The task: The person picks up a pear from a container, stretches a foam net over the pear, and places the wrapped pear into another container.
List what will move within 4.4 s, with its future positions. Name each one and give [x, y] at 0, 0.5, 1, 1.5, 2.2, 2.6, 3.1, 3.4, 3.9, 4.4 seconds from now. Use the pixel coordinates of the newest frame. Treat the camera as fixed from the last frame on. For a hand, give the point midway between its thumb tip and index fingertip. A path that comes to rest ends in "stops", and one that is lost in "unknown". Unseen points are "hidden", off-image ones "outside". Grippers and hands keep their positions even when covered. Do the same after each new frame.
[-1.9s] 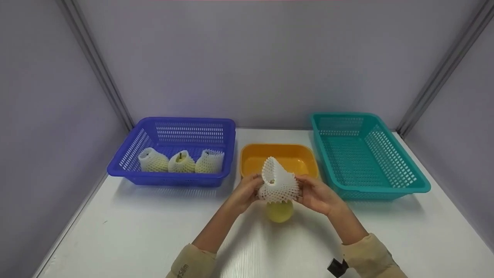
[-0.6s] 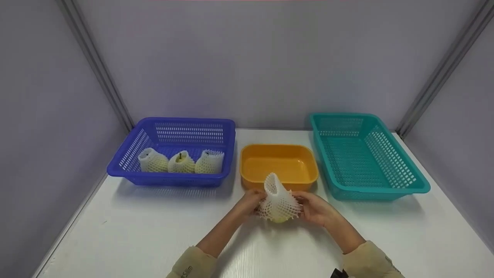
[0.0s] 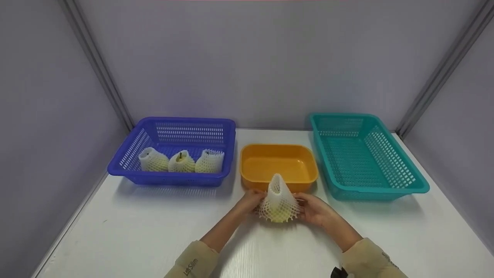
left hand: [265, 196] [265, 197] [263, 197] [275, 201] [279, 206] [278, 211] [277, 210] [277, 204] [278, 206] [278, 209]
right hand: [291, 196] [290, 198] [289, 201] [287, 197] [287, 206] [286, 208] [286, 206] [286, 201] [287, 203] [290, 207]

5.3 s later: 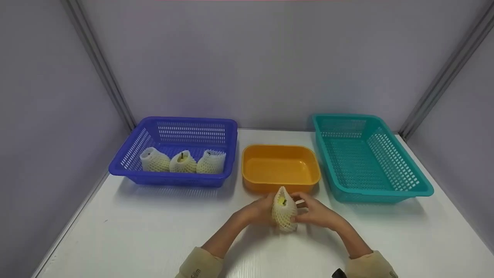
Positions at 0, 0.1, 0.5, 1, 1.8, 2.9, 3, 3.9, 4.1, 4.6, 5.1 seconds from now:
white foam net sleeve: [284, 211] [285, 210] [285, 207] [284, 188] [283, 180] [283, 186] [284, 189] [283, 189] [281, 185] [280, 178] [276, 175]
yellow pear: [284, 212] [285, 211] [285, 208] [284, 189] [283, 181] [283, 189] [283, 190] [283, 189] [281, 187] [280, 180] [276, 177]
left hand: [283, 214] [284, 214] [279, 206] [276, 191] [269, 178] [279, 189] [280, 190] [277, 189] [276, 187] [273, 178] [272, 175]
right hand: [289, 209] [288, 210] [288, 206] [292, 187] [296, 180] [294, 190] [293, 191] [291, 187] [292, 186] [291, 181] [289, 177]

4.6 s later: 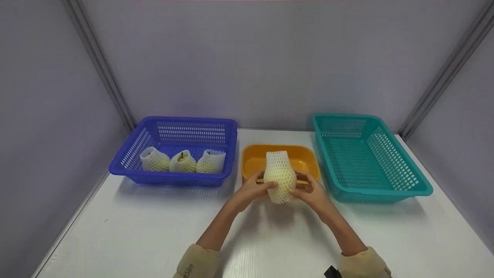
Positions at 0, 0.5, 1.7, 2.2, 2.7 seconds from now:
white foam net sleeve: [279, 178] [275, 175] [268, 158] hidden hidden
yellow pear: [279, 179] [275, 176] [269, 159] hidden hidden
left hand: [272, 178] [272, 175] [265, 160] unknown

